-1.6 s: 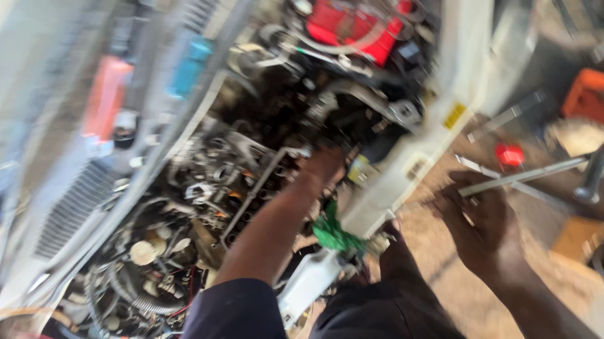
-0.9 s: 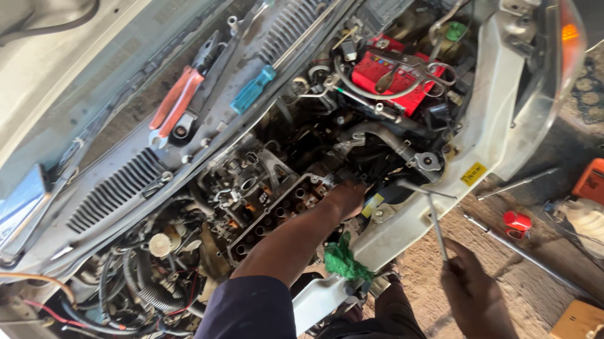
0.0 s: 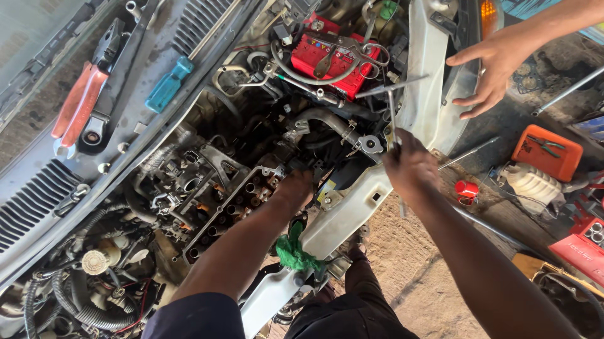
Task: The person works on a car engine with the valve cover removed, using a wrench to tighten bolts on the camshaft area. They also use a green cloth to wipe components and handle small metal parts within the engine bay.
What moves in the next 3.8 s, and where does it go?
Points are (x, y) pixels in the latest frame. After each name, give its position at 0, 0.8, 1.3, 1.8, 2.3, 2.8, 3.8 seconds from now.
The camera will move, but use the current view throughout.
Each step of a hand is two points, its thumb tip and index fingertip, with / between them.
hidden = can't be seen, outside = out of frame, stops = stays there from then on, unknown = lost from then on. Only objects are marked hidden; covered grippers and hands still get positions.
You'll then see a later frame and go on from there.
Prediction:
T-handle socket wrench: (394, 137) (380, 108) (332, 137) stops
blue-handled screwdriver: (190, 59) (190, 59) (190, 59) (196, 131) (334, 240) (405, 296) (343, 258)
left hand: (301, 194)/(305, 183) (310, 188)/(302, 177) (312, 188)/(304, 177) (306, 189)/(299, 177) (289, 202)/(288, 204) (311, 207)/(314, 206) (307, 205)/(310, 202)
right hand: (387, 152)/(399, 130) (373, 135)/(384, 107) (184, 98)/(153, 74) (195, 127)/(185, 117) outside/(454, 329) (413, 319)/(417, 302) (350, 274)/(355, 264)

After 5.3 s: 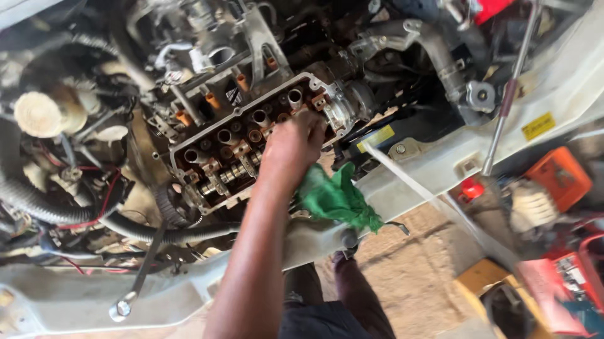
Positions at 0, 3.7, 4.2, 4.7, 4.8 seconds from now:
blue-handled screwdriver: (444, 207) hidden (454, 49) (494, 337) outside
left hand: (324, 128)/(321, 125) (284, 86)/(276, 81) (298, 91)/(292, 89) (345, 122)/(336, 86) (347, 125)/(340, 92)

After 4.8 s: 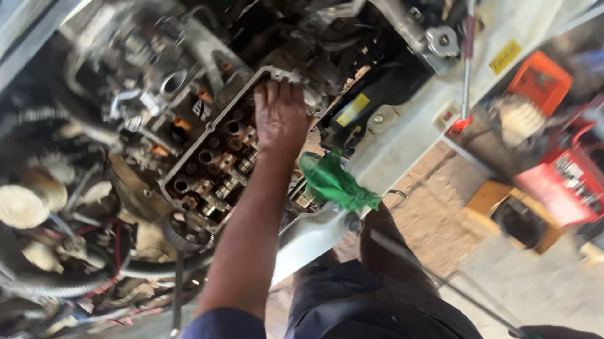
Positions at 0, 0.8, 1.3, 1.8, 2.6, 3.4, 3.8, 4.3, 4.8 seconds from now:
blue-handled screwdriver: (462, 297) (377, 290) (315, 254) (284, 149) (278, 159) (322, 274) (371, 217) (524, 37) (526, 16)
left hand: (306, 115)/(289, 86) (324, 112)/(314, 85) (315, 111)/(310, 83) (306, 116)/(301, 93) (296, 113)/(297, 93) (304, 121)/(291, 95) (293, 123)/(276, 79) (117, 308)/(57, 293) outside
right hand: (542, 295)/(544, 282) (399, 312)/(398, 289) (325, 267)/(327, 255) (289, 264)/(291, 251) (279, 252)/(277, 238) (319, 276)/(307, 264) (388, 300)/(384, 279) (533, 128)/(569, 71) (517, 51)/outside

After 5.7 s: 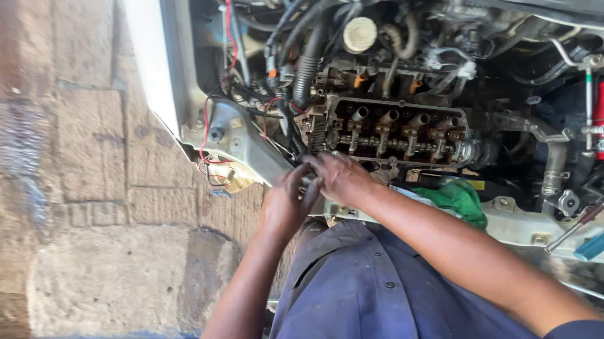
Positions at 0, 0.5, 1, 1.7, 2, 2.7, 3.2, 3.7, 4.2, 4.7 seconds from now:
long metal ring spanner: (310, 168) (297, 167) (320, 110) (286, 137) (300, 114) (307, 145) (310, 108) (309, 130) (321, 161) (308, 141)
left hand: (318, 184)/(306, 165) (270, 173)/(269, 166) (273, 133)/(276, 127) (277, 132)/(280, 127) (282, 132)/(285, 128) (299, 129)/(302, 124) (300, 129)/(305, 130) (294, 126)/(303, 131) (289, 120)/(304, 127) (276, 121)/(292, 124)
right hand: (319, 182)/(309, 156) (303, 174)/(306, 172) (316, 100)/(314, 111) (286, 136)/(296, 131) (298, 107)/(308, 102) (301, 159)/(309, 159) (303, 104)/(309, 111) (291, 129)/(306, 136) (316, 184)/(321, 178) (311, 164)/(323, 165)

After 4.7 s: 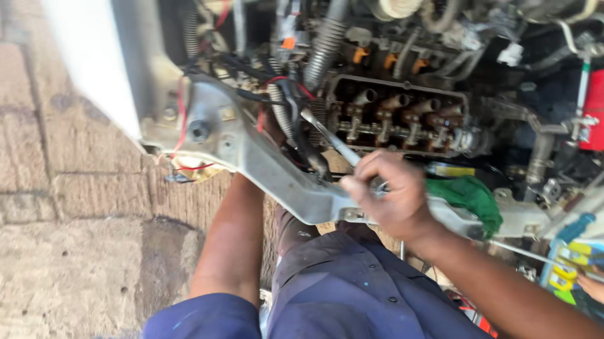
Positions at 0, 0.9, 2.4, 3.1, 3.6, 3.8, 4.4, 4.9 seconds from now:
long metal ring spanner: (342, 148) (323, 104) hidden (335, 70) (322, 142) (320, 138) (322, 146) (319, 86)
left hand: (264, 102)/(285, 105) (251, 108)/(272, 107) (286, 96)/(303, 103) (286, 93)/(302, 96) (285, 101)/(297, 101) (289, 105)/(300, 103) (293, 107)/(306, 107) (294, 111)/(304, 108)
right hand: (346, 181)/(361, 181) (334, 79)/(347, 61) (317, 92)/(319, 87) (322, 57)/(336, 63) (303, 158)/(314, 156) (305, 144)/(316, 141) (311, 148)/(322, 144) (306, 74)/(316, 78)

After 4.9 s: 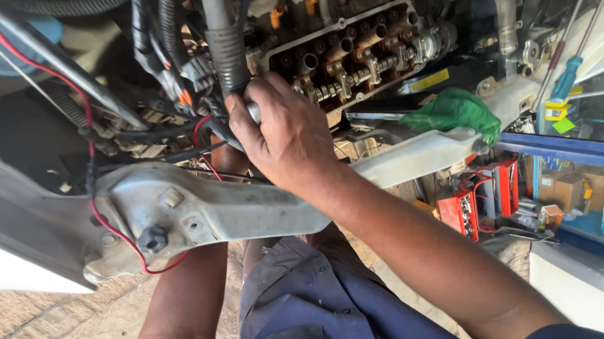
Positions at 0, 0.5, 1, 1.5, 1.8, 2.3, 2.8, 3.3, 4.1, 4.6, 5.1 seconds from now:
long metal ring spanner: (253, 113) (279, 166) (241, 130) (286, 165) (274, 124) (304, 176) (302, 165) (255, 165) (267, 169) (283, 188) (292, 180)
left hand: (243, 122)/(251, 113) (240, 140)/(244, 130) (233, 136)/(238, 126) (249, 147)/(247, 134) unknown
right hand: (232, 109)/(246, 105) (281, 210)/(292, 205) (226, 124)/(238, 118) (279, 192)/(292, 189) (251, 113)/(261, 111) (299, 217)/(308, 213) (307, 184)/(311, 185) (225, 155)/(242, 144) (261, 188)/(271, 182) (278, 230)/(290, 224) (292, 204)/(300, 201)

